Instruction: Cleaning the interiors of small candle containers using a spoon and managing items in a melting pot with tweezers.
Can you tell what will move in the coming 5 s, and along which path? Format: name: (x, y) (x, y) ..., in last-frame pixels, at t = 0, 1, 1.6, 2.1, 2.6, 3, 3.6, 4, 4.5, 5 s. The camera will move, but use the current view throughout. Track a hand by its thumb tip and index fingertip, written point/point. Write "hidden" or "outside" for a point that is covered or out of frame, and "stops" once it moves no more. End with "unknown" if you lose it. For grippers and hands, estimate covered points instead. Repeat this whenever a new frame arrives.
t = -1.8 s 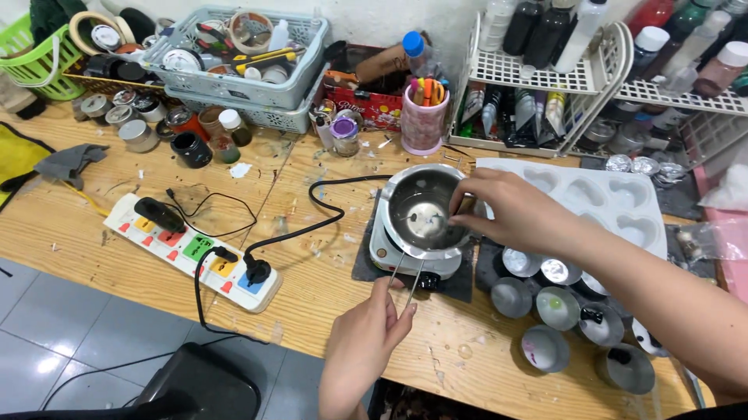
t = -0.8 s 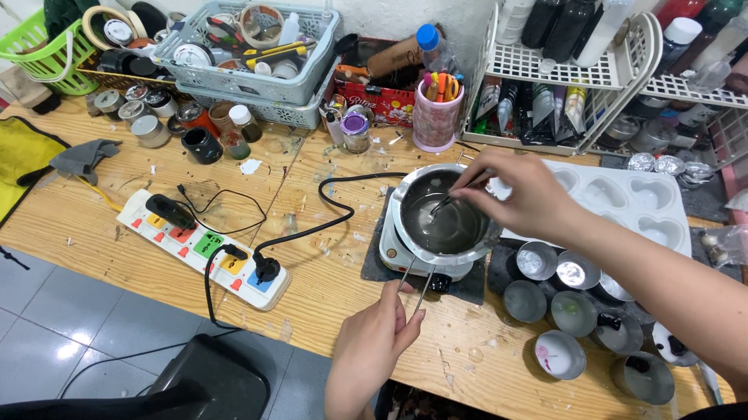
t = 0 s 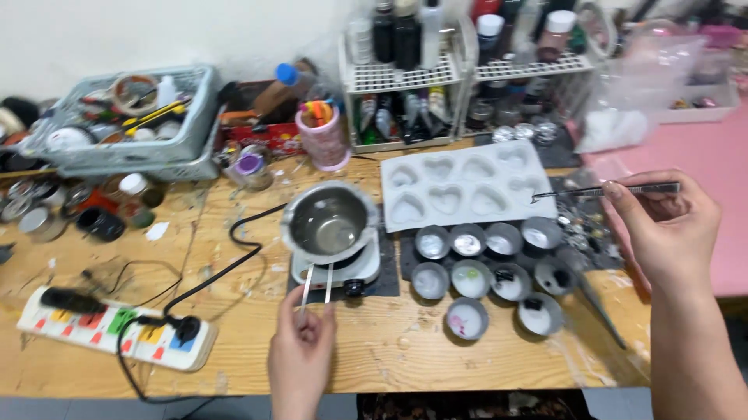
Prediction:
metal tweezers: (608, 190) (655, 247) (685, 262) stops
small metal candle tin: (470, 280) (470, 280) (470, 280) (470, 280) (498, 245) (487, 245) (489, 253) (493, 264) (489, 252) (494, 254)
small green bead: (472, 274) (472, 274) (472, 274) (472, 274) (499, 232) (497, 235) (495, 239) (499, 248) (505, 259) (510, 254)
left hand: (333, 310)/(309, 291) (349, 342)/(333, 326) (481, 287)/(478, 275) (468, 265)/(454, 258) (501, 232)/(488, 237) (491, 234)/(483, 231) (486, 239)/(489, 240) (495, 260)/(483, 240) (480, 246)/(470, 234) (492, 247)/(477, 229)
right hand: (615, 191)/(627, 197) (636, 278)/(627, 266) (626, 294)/(625, 279) (573, 297)/(568, 286) (522, 248)/(510, 227) (515, 248)/(508, 227) (513, 254)/(505, 234) (504, 253)/(497, 238) (517, 262)/(507, 228) (506, 264)/(511, 248)

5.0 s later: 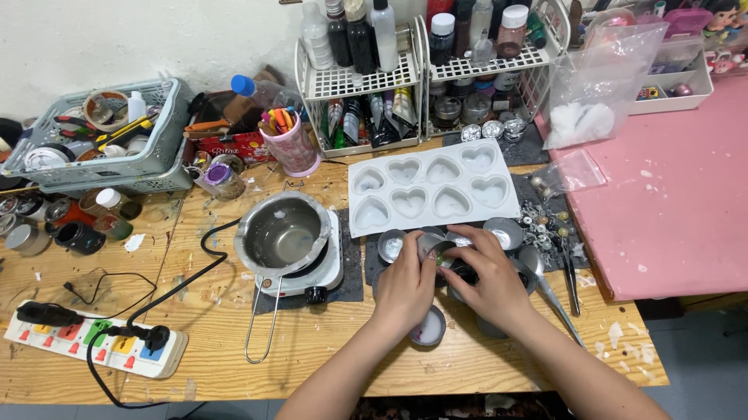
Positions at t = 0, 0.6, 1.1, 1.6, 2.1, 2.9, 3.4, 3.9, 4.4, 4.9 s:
metal spoon: (547, 291) (547, 291) (547, 291) (547, 291) (547, 291) (554, 262) (393, 256) (383, 249) (391, 254) (387, 257)
small metal candle tin: (441, 259) (427, 246) (432, 245) (426, 240) (421, 241) (414, 237) (417, 238) (413, 240) (416, 250) (416, 250)
small green bead: (443, 261) (560, 219) (561, 216) hidden hidden hidden hidden hidden hidden hidden
left hand: (430, 254)/(419, 235) (413, 234)/(411, 245) (416, 241)/(411, 240) (412, 235)/(411, 245) (399, 230)/(410, 227) (388, 227)/(406, 215) (377, 228)/(408, 216) (385, 231)/(410, 221) (383, 238)/(410, 232) (387, 228)/(412, 234)
right hand: (445, 271)/(449, 254) (546, 220)/(557, 211) (440, 262)/(447, 249) (524, 220)/(533, 208) (552, 256)/(556, 251) (574, 268)/(579, 247) (455, 249)/(449, 231) (455, 248)/(450, 238) (440, 262)/(436, 256) (444, 267)/(437, 257)

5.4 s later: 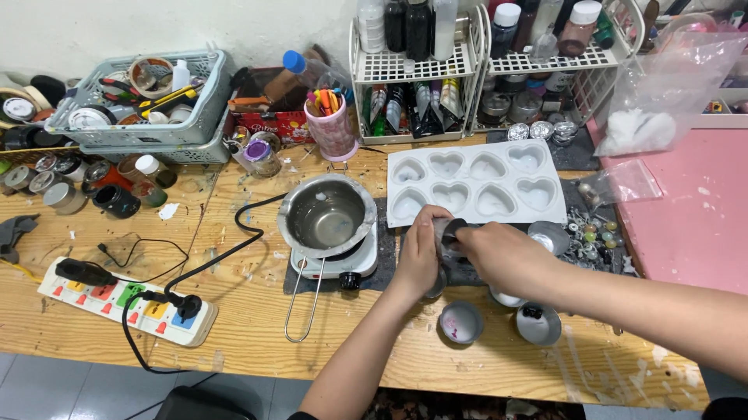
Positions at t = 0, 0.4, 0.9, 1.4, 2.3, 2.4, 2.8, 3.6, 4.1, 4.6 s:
metal spoon: (453, 237) (472, 240) (464, 234) (455, 248) (350, 183) (346, 187) (374, 171) (442, 237) (447, 235) (444, 231)
small metal candle tin: (450, 238) (458, 240) (453, 237) (456, 244) (439, 227) (439, 229) (431, 225) (436, 235) (425, 236) (436, 232)
left hand: (423, 214)/(447, 220) (439, 228)/(457, 223) (432, 216)/(456, 221) (433, 221)/(454, 234) (411, 206)/(434, 230) (410, 207)/(434, 229) (402, 210)/(436, 212) (410, 216)/(435, 209) (397, 212)/(433, 216) (414, 222)/(441, 211)
right hand: (460, 251)/(470, 250) (467, 252)/(477, 265) (459, 249)/(471, 251) (470, 258)/(472, 253) (353, 195)/(376, 183) (352, 197)/(369, 181) (383, 177)/(392, 169) (486, 250)/(474, 235) (501, 250)/(473, 224) (489, 258)/(471, 229)

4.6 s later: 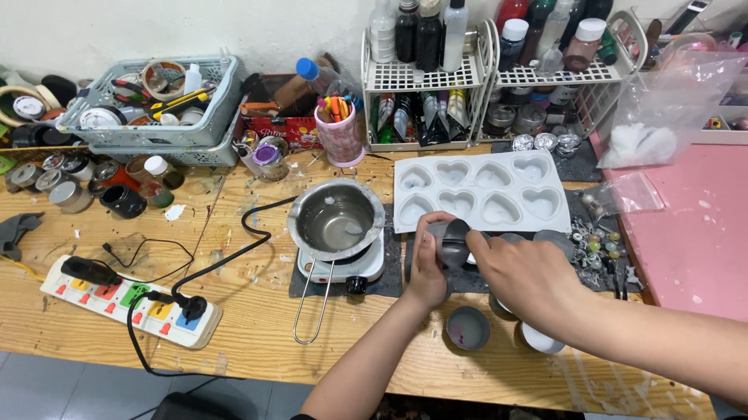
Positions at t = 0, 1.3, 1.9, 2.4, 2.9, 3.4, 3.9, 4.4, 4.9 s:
metal spoon: (459, 241) (454, 245) (456, 242) (463, 250) (453, 251) (464, 258) (461, 259) (501, 247) (372, 198)
small metal candle tin: (449, 243) (452, 247) (454, 252) (454, 256) (451, 250) (466, 259) (462, 259) (443, 238) (443, 243)
left hand: (428, 232)/(454, 223) (433, 222)/(457, 235) (438, 224)/(460, 241) (427, 240)/(454, 235) (422, 237)/(448, 232) (448, 231)/(466, 241) (452, 235)/(458, 254) (413, 222)/(438, 226) (412, 219)/(435, 232)
right hand: (502, 270)/(484, 242) (483, 260)/(481, 252) (484, 259)/(480, 251) (492, 263)/(489, 252) (490, 273)/(478, 262) (502, 284)/(489, 266) (499, 284)/(483, 265) (455, 226)/(466, 253) (366, 209)/(394, 195)

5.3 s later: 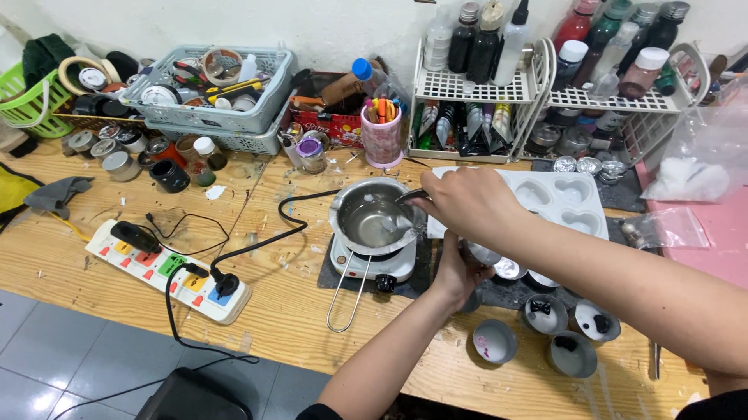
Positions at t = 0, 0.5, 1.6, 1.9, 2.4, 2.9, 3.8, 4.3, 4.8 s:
metal spoon: (415, 195) (492, 203) (497, 249) (498, 251) (506, 248) (489, 244) (497, 253) (502, 258) (498, 265)
small metal candle tin: (480, 251) (478, 248) (491, 261) (491, 262) (480, 254) (482, 257) (491, 272) (484, 266) (488, 275)
left hand: (451, 224)/(480, 237) (452, 224)/(484, 225) (482, 237)/(494, 245) (480, 239)/(496, 245) (462, 222)/(490, 237) (463, 229)/(484, 244) (484, 244)/(496, 263) (471, 233)/(492, 253) (477, 247)/(493, 256)
right hand: (415, 206)/(443, 188) (497, 211)/(502, 199) (524, 278)/(518, 266) (532, 285)/(525, 268) (546, 272)/(545, 264) (516, 258)/(519, 255) (537, 289)/(518, 268) (539, 278)/(537, 271) (524, 282)/(526, 280)

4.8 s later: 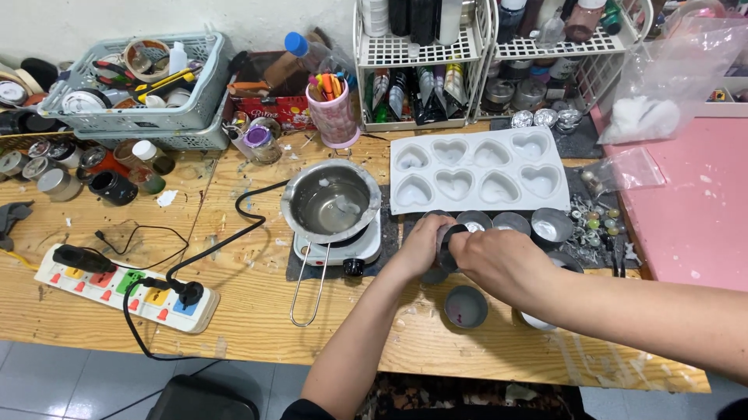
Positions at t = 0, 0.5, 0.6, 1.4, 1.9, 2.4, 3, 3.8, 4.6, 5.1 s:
metal spoon: (452, 236) (458, 239) (461, 239) (379, 185) (358, 186) (388, 166) (498, 205) (543, 190) (470, 216) (459, 219)
small metal candle tin: (450, 245) (453, 242) (453, 241) (455, 233) (450, 227) (445, 221) (444, 219) (448, 223) stops
left hand: (436, 219)/(453, 225) (439, 217)/(455, 235) (434, 217)/(451, 227) (425, 206)/(441, 224) (433, 208)/(441, 227) (423, 198)/(449, 217) (422, 197)/(459, 209) (424, 200)/(460, 209) (419, 211)/(447, 202) (428, 220)/(450, 205)
right hand: (479, 249)/(480, 246) (479, 254)/(469, 252) (473, 254)/(471, 255) (376, 194)/(393, 198) (349, 197)/(381, 184) (360, 188)/(385, 173) (500, 161)/(466, 192) (541, 164)/(531, 183) (488, 232)/(483, 209) (489, 241)/(481, 218)

